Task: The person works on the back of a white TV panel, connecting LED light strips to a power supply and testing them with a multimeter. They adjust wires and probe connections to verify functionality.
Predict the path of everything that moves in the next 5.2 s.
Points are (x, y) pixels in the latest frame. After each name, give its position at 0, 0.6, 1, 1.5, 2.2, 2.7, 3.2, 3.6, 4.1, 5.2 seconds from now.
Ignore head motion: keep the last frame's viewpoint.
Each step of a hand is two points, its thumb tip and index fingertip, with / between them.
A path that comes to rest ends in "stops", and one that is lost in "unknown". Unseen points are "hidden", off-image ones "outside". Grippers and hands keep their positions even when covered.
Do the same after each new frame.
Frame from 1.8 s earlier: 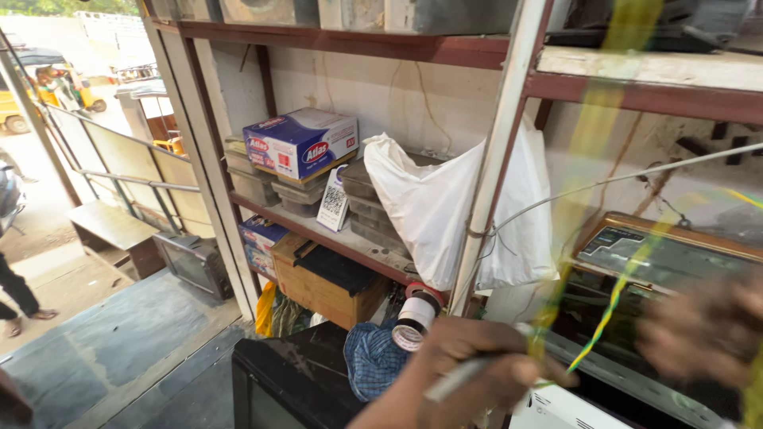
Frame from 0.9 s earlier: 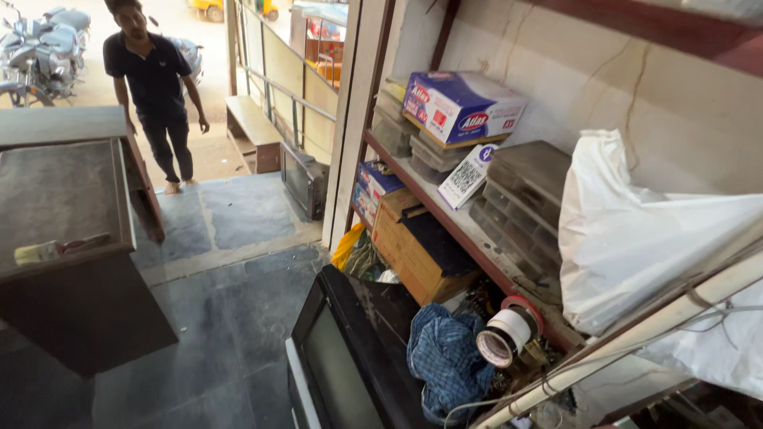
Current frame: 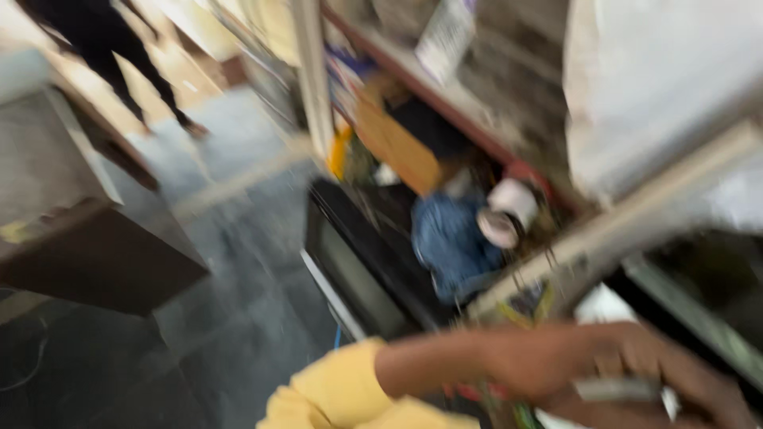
white and red LED tester box: hidden (451, 396) (425, 377) (421, 413) (488, 405) (490, 320) (526, 334) (527, 328) (516, 322) (496, 331)
grey test probe with red lead: hidden hidden (498, 332) (452, 310) hidden hidden hidden hidden hidden hidden
left hand: (534, 250)/(548, 250) (463, 232)/(463, 223) (388, 215)/(384, 202) (512, 318)/(496, 302) outside/(512, 400) (512, 351)/(489, 326) (523, 349)/(518, 325) (529, 345)/(552, 332) (517, 348)/(520, 342) (598, 425)/(603, 418)
right hand: (643, 71)/(649, 26) outside/(608, 402) (432, 403)/(442, 365) (443, 417)/(437, 406) outside outside outside outside outside outside

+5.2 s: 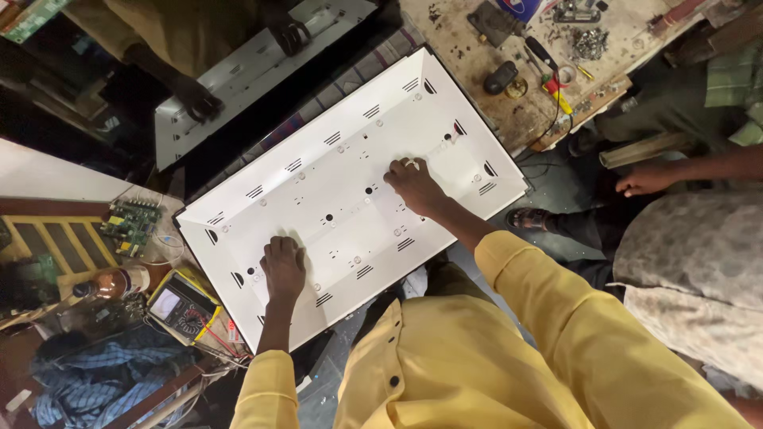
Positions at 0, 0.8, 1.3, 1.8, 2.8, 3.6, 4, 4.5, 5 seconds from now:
white perforated reflector sheet: (352, 197) (352, 197) (359, 194) (364, 193) (365, 185) (390, 167) (352, 165) (367, 201) (366, 188)
white LED strip: (355, 205) (388, 196) (403, 190) (406, 196) stops
white LED strip: hidden hidden hidden hidden (419, 235) (404, 251) (378, 255) (400, 245) (422, 234)
left hand: (302, 250)/(295, 244) (307, 255)/(301, 254) (321, 257)/(312, 248) (492, 248)/(465, 225) (460, 181)/(458, 169) (321, 243)/(318, 232) (274, 193)/(265, 181) (414, 268)/(418, 252) (415, 251)/(418, 232)
right hand: (401, 190)/(392, 180) (505, 160)/(516, 133) (510, 164)/(518, 164) (516, 150)/(519, 156) (448, 234)/(444, 222) (420, 246)/(408, 233) (440, 222)/(432, 215) (437, 220)/(435, 203) (465, 211)/(459, 205)

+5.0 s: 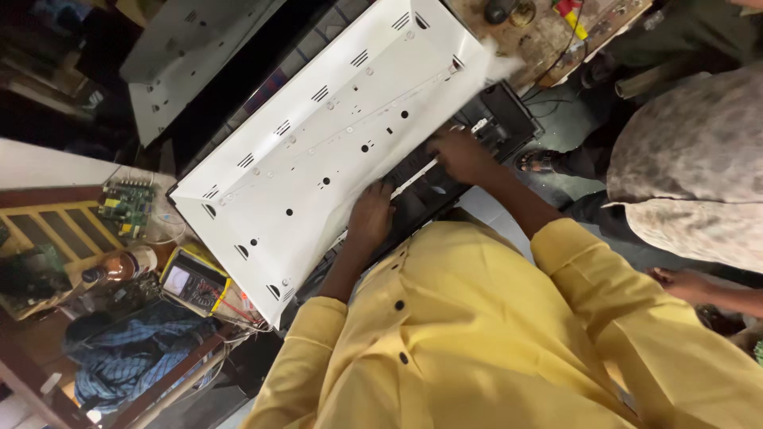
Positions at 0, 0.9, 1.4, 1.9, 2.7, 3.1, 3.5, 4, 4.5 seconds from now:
white perforated reflector sheet: (340, 149) (343, 150) (337, 153) (334, 152) (336, 156) (337, 157) (335, 161) stops
white LED strip: (399, 189) (400, 192) (398, 192) (396, 191) (397, 188) (400, 184) (398, 178) stops
left hand: (392, 207)/(392, 187) (395, 200)/(391, 194) (394, 199)/(389, 194) (396, 198)/(389, 190) (398, 194)/(390, 188) (406, 187)/(399, 184) (402, 182)/(399, 178) (401, 174)/(402, 172) (400, 173)/(402, 171)
right hand: (443, 160)/(436, 154) (489, 151)/(484, 151) (488, 136)/(480, 130) (481, 139)/(471, 133) (424, 170)/(424, 173) (423, 170)/(424, 168) (420, 164)/(418, 168) (413, 170)/(416, 177) (414, 170)/(413, 175)

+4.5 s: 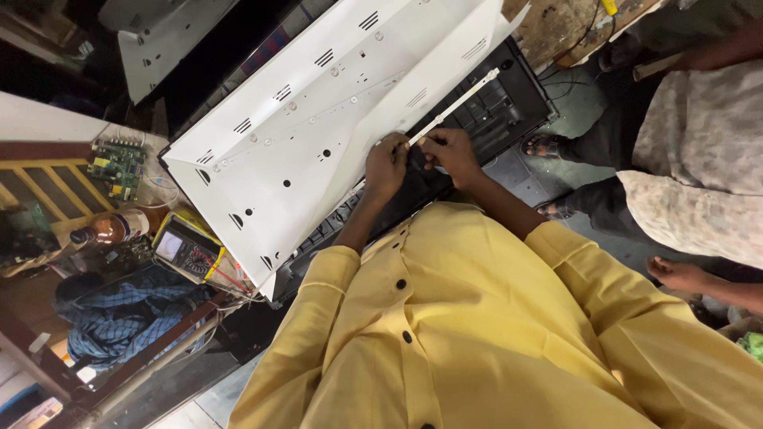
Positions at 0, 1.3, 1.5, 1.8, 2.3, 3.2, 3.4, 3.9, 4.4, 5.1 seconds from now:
white perforated reflector sheet: (334, 131) (370, 130) (374, 121) (374, 113) (376, 113) (376, 114) (373, 116) (367, 126) (348, 135) (348, 135)
white LED strip: (405, 144) (377, 195) (384, 205) (385, 200) (416, 185) (422, 186) (424, 185) (426, 198) (317, 178) (313, 174)
left hand: (406, 144)/(408, 142) (344, 225)/(346, 206) (335, 234)/(342, 215) (329, 231)/(334, 216) (278, 256)/(271, 243) (280, 245)/(276, 245) (279, 246)/(272, 246) (250, 275)/(246, 271) (232, 327)/(231, 325) (206, 297)/(172, 292)
right hand: (421, 142)/(420, 147) (387, 193)/(382, 182) (364, 207)/(359, 204) (363, 219)/(361, 210) (370, 213)/(373, 209) (359, 217)/(363, 213) (355, 216)/(361, 213) (391, 221)/(400, 216) (288, 203)/(281, 192) (265, 240)/(249, 236)

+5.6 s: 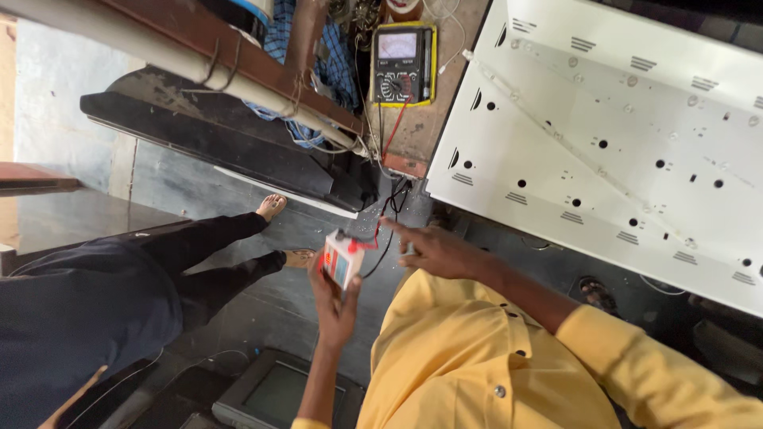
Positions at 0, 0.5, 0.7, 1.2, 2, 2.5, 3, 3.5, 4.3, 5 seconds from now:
white and red LED tester box: (342, 260) (336, 423) (348, 388) (401, 217) (505, 160) stops
grey test probe with red lead: hidden hidden hidden outside (736, 412) (674, 375) outside (716, 307) (723, 265) (712, 243)
grey test probe with black lead: hidden hidden hidden hidden hidden hidden outside (700, 265) (672, 226) (663, 224)
left hand: (358, 277)/(327, 249) outside/(337, 377) (366, 425)/(341, 365) (421, 242)/(429, 203) (571, 276)/(583, 238) (728, 419)/(720, 404) (679, 334)/(691, 325) (685, 280)/(724, 265) (683, 226)/(692, 207) (680, 221)/(693, 208)
right hand: (403, 264)/(387, 224) (355, 244)/(366, 247) (343, 261)/(348, 261) outside (711, 385)/(722, 406) (666, 356)/(670, 368) outside (701, 295)/(714, 275) (719, 241)/(723, 234) (705, 220)/(716, 214)

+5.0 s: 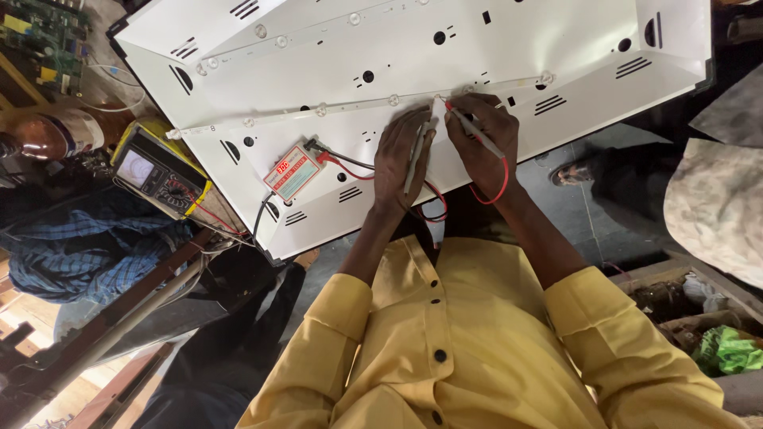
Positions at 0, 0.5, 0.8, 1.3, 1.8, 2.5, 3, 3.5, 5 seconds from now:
grey test probe with red lead: (475, 131) (478, 133) (479, 134) (476, 136) (474, 136) (473, 136) (475, 137) (477, 136) (500, 121)
grey test probe with black lead: (416, 153) (421, 153) (421, 154) (421, 154) (425, 156) (424, 157) (424, 157) (425, 157) (407, 127)
left hand: (431, 134)/(428, 114) (433, 134)/(430, 113) (434, 135)/(430, 114) (434, 132)/(430, 112) (433, 131)/(433, 117) (432, 131)/(434, 117) (431, 130)/(434, 118) (432, 130)/(435, 116) (432, 107)/(428, 96)
right hand: (448, 115)/(450, 101) (453, 116)/(456, 104) (454, 117)/(456, 106) (452, 120)/(453, 107) (452, 119)/(452, 107) (451, 119)/(452, 106) (454, 121)/(452, 107) (454, 120)/(452, 106) (471, 111)/(472, 99)

